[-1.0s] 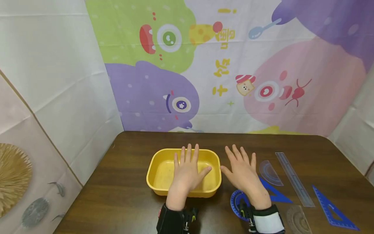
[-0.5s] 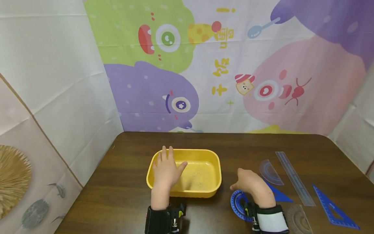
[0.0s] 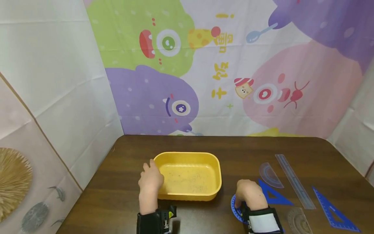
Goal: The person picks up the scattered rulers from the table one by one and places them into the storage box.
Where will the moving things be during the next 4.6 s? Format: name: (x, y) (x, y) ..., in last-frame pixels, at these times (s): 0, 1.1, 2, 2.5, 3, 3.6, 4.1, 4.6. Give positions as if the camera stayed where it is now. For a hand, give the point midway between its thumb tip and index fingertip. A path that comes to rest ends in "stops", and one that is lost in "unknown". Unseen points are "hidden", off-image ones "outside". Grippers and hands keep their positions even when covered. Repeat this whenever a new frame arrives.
blue protractor: (237, 207) (236, 206) (240, 203) hidden hidden (235, 171) (227, 161) (217, 159)
right hand: (234, 198) (231, 194) (232, 196) (233, 189) (235, 183) (235, 170) (227, 160) (216, 157)

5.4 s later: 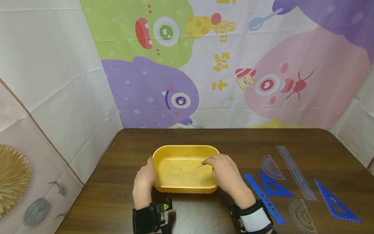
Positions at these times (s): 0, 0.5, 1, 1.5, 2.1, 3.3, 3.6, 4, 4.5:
blue protractor: (205, 164) (202, 171) (202, 173) (202, 178) (202, 181) (199, 184) (200, 184) (200, 182) (204, 180)
right hand: (206, 161) (203, 167) (203, 170) (203, 172) (204, 172) (200, 181) (199, 182) (199, 178) (204, 169)

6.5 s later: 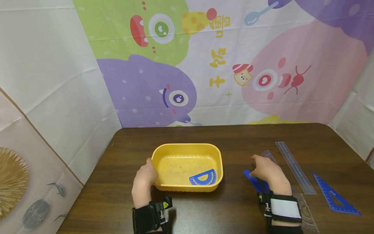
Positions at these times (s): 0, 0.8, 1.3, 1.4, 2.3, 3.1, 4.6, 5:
small blue triangle ruler: (266, 186) (266, 186) (264, 178) (264, 178) (263, 178) (259, 175) (239, 158) (234, 155)
right hand: (246, 164) (261, 174) (264, 176) (263, 176) (263, 177) (259, 177) (240, 156) (236, 150)

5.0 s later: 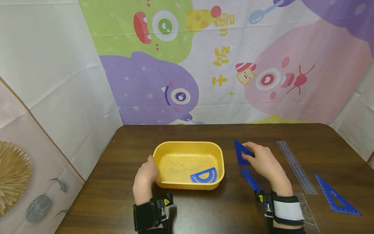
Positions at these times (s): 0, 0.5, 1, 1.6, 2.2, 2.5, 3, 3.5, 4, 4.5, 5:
small blue triangle ruler: (243, 154) (229, 148) (218, 150) (208, 155) (203, 165) (202, 171) (200, 175) (201, 176) (201, 176) (202, 177) (204, 175)
right hand: (238, 149) (226, 148) (216, 149) (207, 154) (202, 162) (202, 165) (199, 168) (200, 168) (200, 168) (202, 167) (203, 163)

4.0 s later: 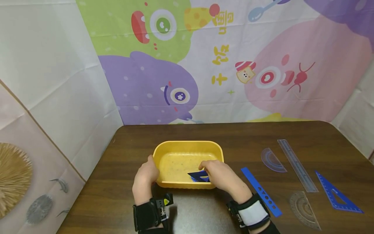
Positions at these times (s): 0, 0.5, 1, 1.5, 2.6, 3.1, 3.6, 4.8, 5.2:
small clear protractor: (272, 161) (272, 161) (272, 161) (272, 161) (272, 161) (272, 161) (272, 161) (265, 161) (265, 161)
right hand: (200, 168) (203, 167) (203, 163) (208, 158) (241, 148) (247, 150) (252, 153) (260, 161) (261, 160)

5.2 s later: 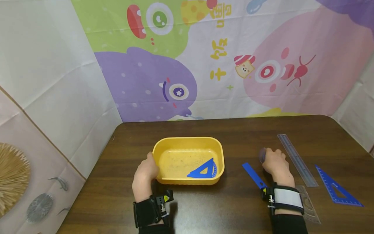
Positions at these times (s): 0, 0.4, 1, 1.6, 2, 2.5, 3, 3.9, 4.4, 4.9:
small clear protractor: (264, 156) (262, 156) (259, 152) (251, 147) (242, 148) (231, 148) (219, 153) (208, 160) (204, 163) (201, 165)
right hand: (261, 156) (259, 156) (253, 152) (245, 146) (236, 147) (226, 147) (215, 152) (205, 160) (202, 162) (200, 163)

